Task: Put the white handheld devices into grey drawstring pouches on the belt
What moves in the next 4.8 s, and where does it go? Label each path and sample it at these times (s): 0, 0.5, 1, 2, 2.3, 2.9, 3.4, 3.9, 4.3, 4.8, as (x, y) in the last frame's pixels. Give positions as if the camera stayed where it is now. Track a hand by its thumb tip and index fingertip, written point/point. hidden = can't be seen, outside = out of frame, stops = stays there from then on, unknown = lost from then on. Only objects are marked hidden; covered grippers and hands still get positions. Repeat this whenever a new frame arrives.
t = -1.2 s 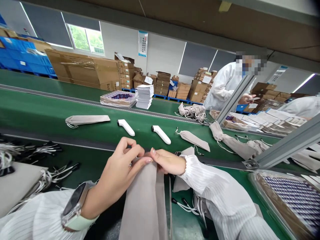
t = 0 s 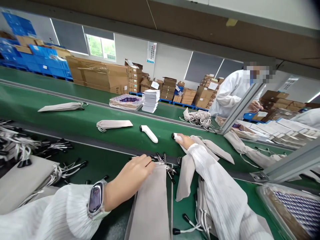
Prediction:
white handheld device: (178, 139) (179, 131) (159, 159) hidden hidden hidden hidden hidden hidden hidden
white handheld device: (149, 133) (149, 133) (149, 133) (149, 133) (149, 133) (149, 133) (192, 139) (179, 135) hidden hidden
grey drawstring pouch: (151, 202) (151, 203) (139, 201) (179, 139) (206, 138) (216, 142) stops
grey drawstring pouch: hidden hidden hidden (159, 205) (159, 205) (159, 205) (156, 204) (166, 201) (147, 195) (164, 187)
grey drawstring pouch: (186, 177) (186, 177) (186, 177) (186, 177) (186, 177) (183, 156) stops
left hand: (151, 170)/(151, 174) (156, 174)/(150, 178) (153, 158)/(151, 164) (157, 170)/(160, 167) (149, 173)/(154, 173) (139, 174)/(147, 177) (148, 175)/(149, 180) (159, 167)/(160, 174) (150, 156)/(150, 158) (152, 168)/(135, 181)
right hand: (179, 140)/(177, 135) (188, 121)/(196, 112) (157, 148)/(153, 166) (174, 133)/(178, 125) (193, 135)/(200, 129) (187, 129)/(186, 129) (194, 143)/(194, 134) (184, 127)/(191, 115) (155, 154)/(151, 168) (174, 131)/(175, 137)

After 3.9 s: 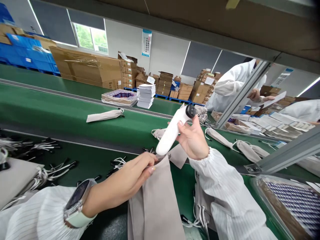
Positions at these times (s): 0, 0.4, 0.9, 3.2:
grey drawstring pouch: (160, 200) (140, 195) (159, 185) (161, 173)
left hand: (152, 165)/(154, 172) (143, 153)/(144, 155) (145, 166)/(127, 181) (154, 180)/(148, 182)
right hand: (179, 122)/(186, 109) (148, 152)/(144, 166) (169, 127)/(170, 133) (157, 169)/(157, 152)

